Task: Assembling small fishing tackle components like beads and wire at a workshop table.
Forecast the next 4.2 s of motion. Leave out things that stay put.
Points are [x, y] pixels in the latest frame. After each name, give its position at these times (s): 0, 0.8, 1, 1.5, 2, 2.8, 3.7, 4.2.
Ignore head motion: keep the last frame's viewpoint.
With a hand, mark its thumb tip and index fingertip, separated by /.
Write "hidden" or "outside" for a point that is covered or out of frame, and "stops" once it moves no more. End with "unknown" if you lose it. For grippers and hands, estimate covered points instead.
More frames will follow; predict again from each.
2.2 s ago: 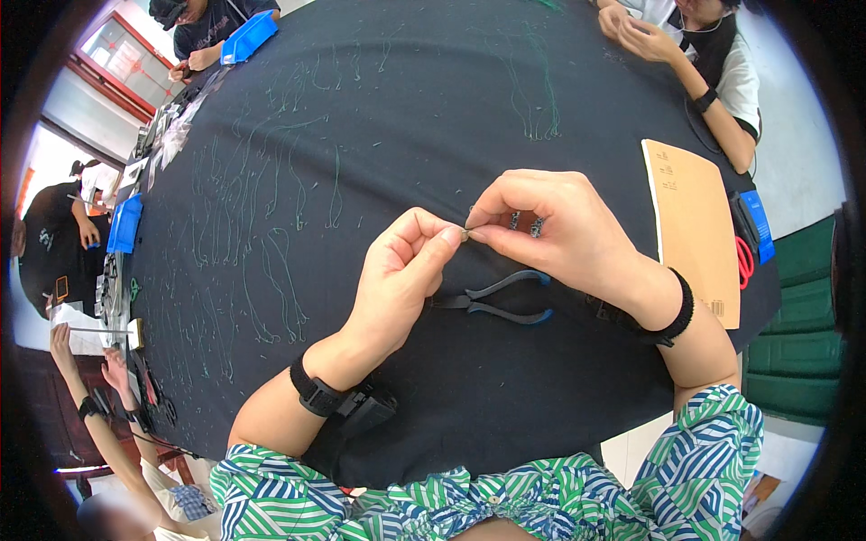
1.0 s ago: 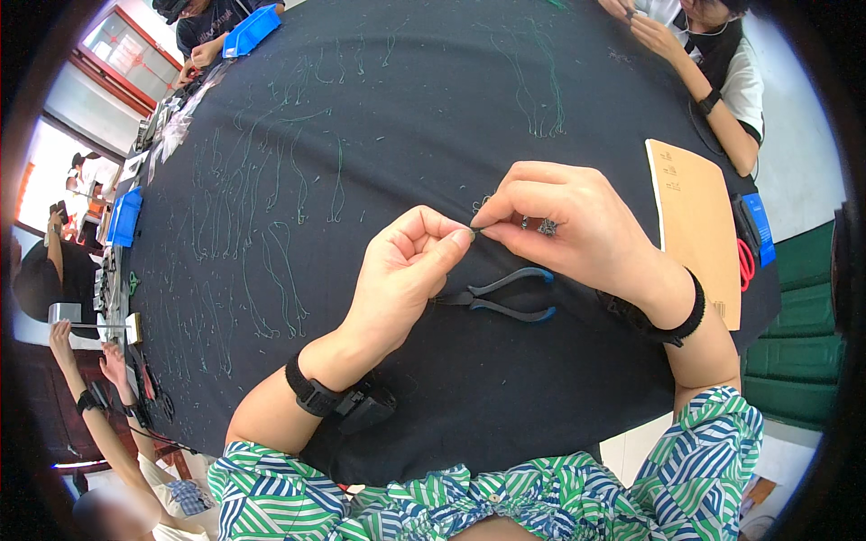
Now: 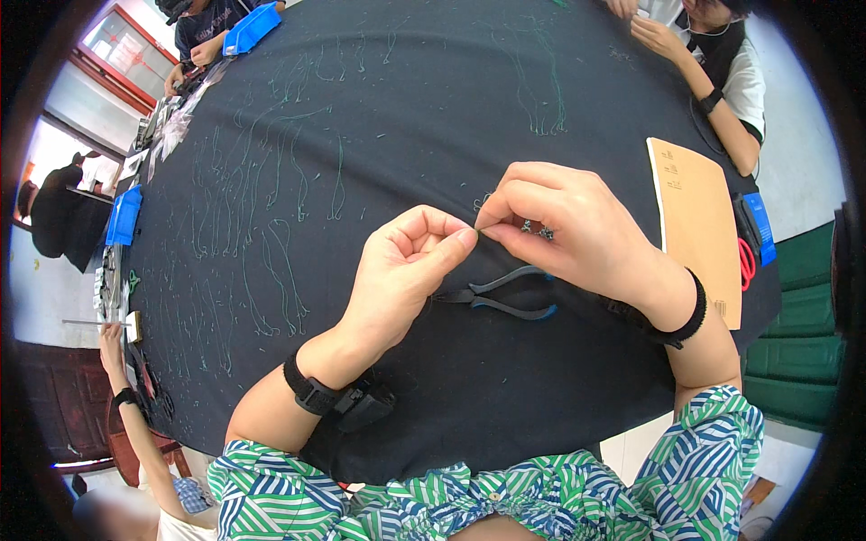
green fishing line with small metal hook: [476, 227] [473, 236] [475, 234] [476, 235] [477, 233] [478, 228] [469, 168] [434, 163]
left hand: [468, 232]/[467, 233] [463, 233]/[459, 241] [462, 235]/[458, 243] [466, 235]/[460, 243] [469, 235]/[469, 239] [467, 234]/[467, 238] [448, 164]/[456, 171] [420, 164]/[421, 167]
right hand: [500, 232]/[504, 223] [489, 243]/[483, 229] [490, 239]/[489, 230] [497, 235]/[498, 226] [500, 234]/[502, 224] [501, 221]/[494, 215] [465, 282]/[438, 266] [629, 89]/[598, 105]

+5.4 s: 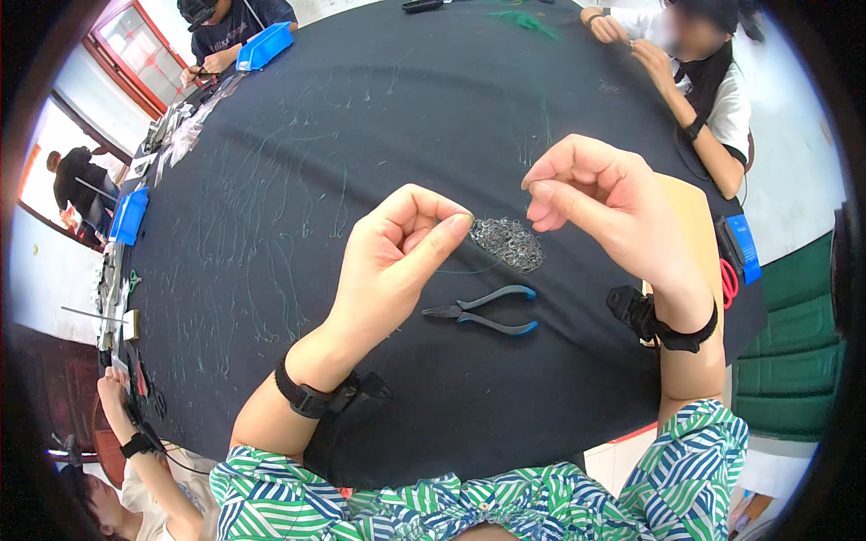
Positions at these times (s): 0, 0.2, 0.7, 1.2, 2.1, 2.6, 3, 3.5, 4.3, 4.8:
green fishing line with small metal hook: [476, 222] [483, 226] [494, 238] [497, 244] [491, 246] [490, 235] [492, 241] [493, 241] [482, 233] [481, 240]
left hand: [461, 220]/[459, 219] [467, 234]/[464, 233] [473, 250]/[471, 244] [475, 255]/[475, 247] [472, 253]/[470, 250] [475, 243]/[474, 239] [481, 249]/[483, 240] [478, 248]/[481, 240] [470, 241]/[467, 242] [471, 239]/[469, 242]
right hand: [544, 186]/[532, 185] [529, 208]/[527, 205] [525, 234]/[526, 224] [524, 240]/[530, 234] [518, 252]/[523, 239] [521, 231]/[529, 228] [506, 241]/[513, 242] [507, 242]/[516, 244] [509, 229]/[509, 217] [494, 259]/[498, 253]

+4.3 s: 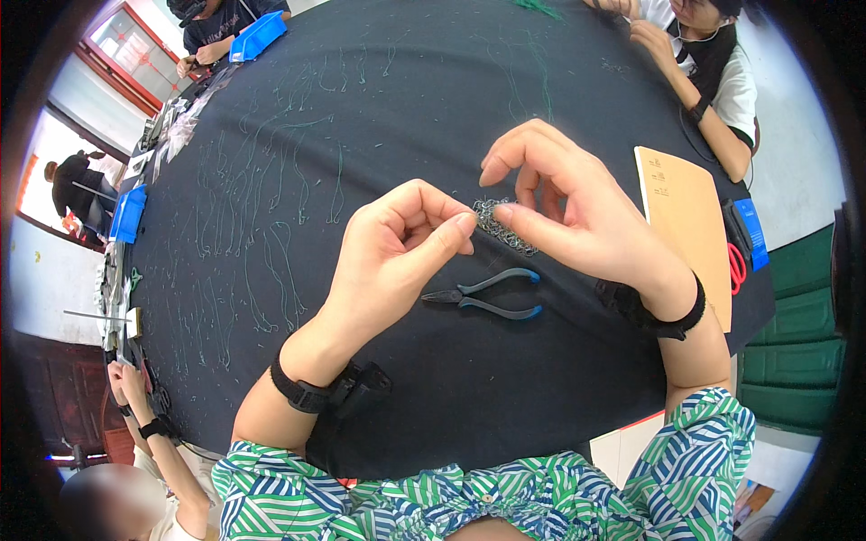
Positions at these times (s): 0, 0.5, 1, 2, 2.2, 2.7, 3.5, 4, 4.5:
green fishing line with small metal hook: [478, 215] [477, 221] [475, 219] [468, 217] [455, 212] [457, 210] [464, 213] [460, 212] [473, 216]
left hand: [466, 223]/[463, 224] [466, 221]/[464, 225] [460, 223]/[454, 224] [458, 218]/[456, 224] [450, 211]/[447, 215] [445, 205]/[435, 211] [454, 218]/[445, 221] [448, 206]/[440, 212] [457, 220]/[449, 224]
right hand: [506, 209]/[506, 197] [491, 242]/[495, 235] [498, 225]/[505, 222] [470, 218]/[470, 222] [464, 232]/[473, 235] [480, 227]/[493, 226] [469, 221]/[476, 228] [482, 235]/[499, 231] [493, 211]/[496, 198]

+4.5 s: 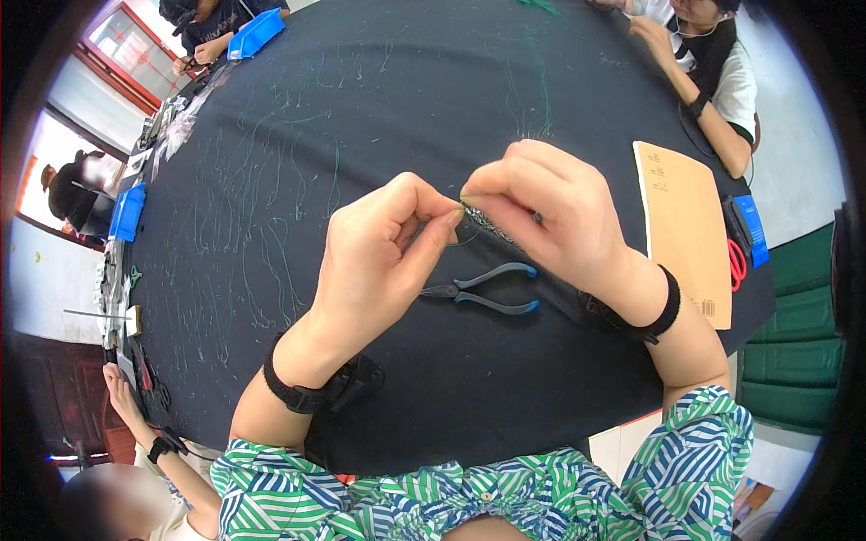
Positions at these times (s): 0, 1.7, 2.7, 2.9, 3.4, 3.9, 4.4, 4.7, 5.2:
green fishing line with small metal hook: [463, 211] [447, 203] [460, 212] [461, 212] [465, 210] [449, 205] [463, 206] [464, 204] [454, 207]
left hand: [448, 215]/[439, 219] [434, 204]/[425, 203] [444, 222]/[437, 219] [447, 223]/[438, 223] [449, 220]/[445, 220] [435, 211]/[430, 207] [444, 218]/[443, 215] [445, 219]/[448, 214] [438, 213]/[432, 211]
right hand: [483, 206]/[486, 192] [474, 217]/[483, 207] [483, 208]/[483, 195] [481, 205]/[482, 188] [465, 201]/[469, 203] [466, 230]/[479, 232] [485, 204]/[483, 193] [475, 191]/[479, 196] [472, 229]/[478, 230]

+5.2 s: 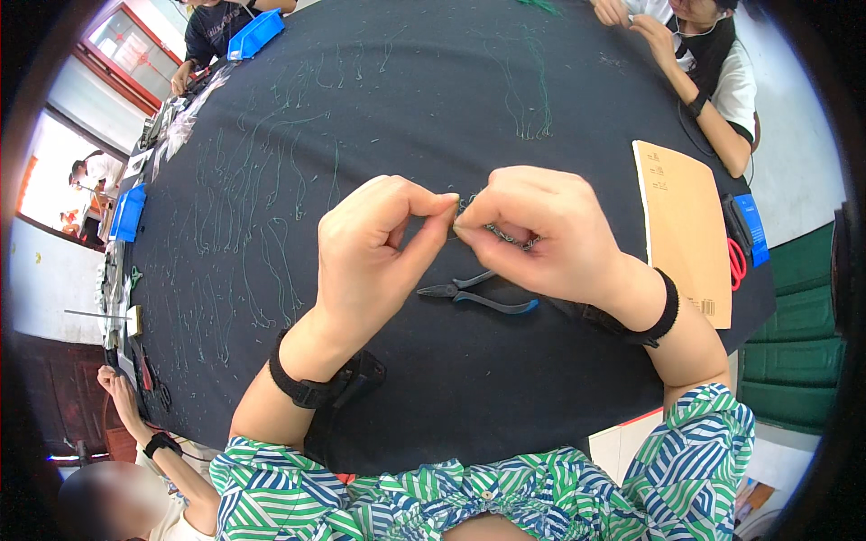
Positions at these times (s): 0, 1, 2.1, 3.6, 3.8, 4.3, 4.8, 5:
green fishing line with small metal hook: [457, 206] [459, 201] [459, 202] [469, 208] [471, 206] [436, 187] [401, 192] [393, 152]
left hand: [441, 212]/[435, 210] [441, 205]/[443, 198] [442, 206]/[443, 198] [459, 225]/[448, 219] [463, 228]/[448, 222] [420, 187]/[420, 180] [370, 148]/[383, 148] [376, 152]/[387, 153]
right hand: [475, 228]/[481, 229] [479, 234]/[488, 225] [478, 237]/[486, 226] [485, 203]/[485, 191] [481, 193]/[481, 187] [464, 251]/[473, 246] [464, 306]/[467, 297] [464, 324]/[452, 306]

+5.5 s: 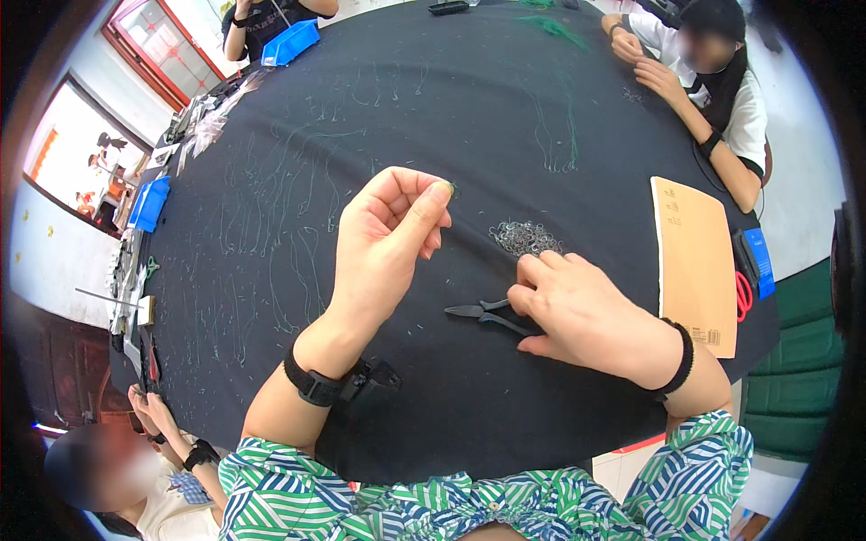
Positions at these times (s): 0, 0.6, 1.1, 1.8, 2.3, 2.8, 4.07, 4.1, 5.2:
blue-and-black needle-nose pliers: [502, 314] [530, 238] [535, 219] [534, 223] [614, 164] [668, 149] [532, 306] stops
green fishing line with small metal hook: [453, 189] [450, 186] [460, 192] [462, 196] [482, 174] [489, 169] [499, 231] stops
left hand: [442, 186]/[445, 191] [440, 187]/[439, 190] [452, 199]/[447, 200] [453, 203]/[449, 204] [446, 195]/[441, 199] [435, 193]/[431, 195] [484, 235]/[481, 230] [486, 237]/[482, 231] [486, 242]/[487, 238]
right hand: [531, 338]/[528, 308] [561, 282]/[580, 261] [563, 268]/[585, 247] [556, 269]/[577, 253] [620, 191]/[644, 190] [668, 157]/[686, 166] [528, 266]/[529, 243] [527, 255]/[528, 231] [518, 243]/[523, 246]

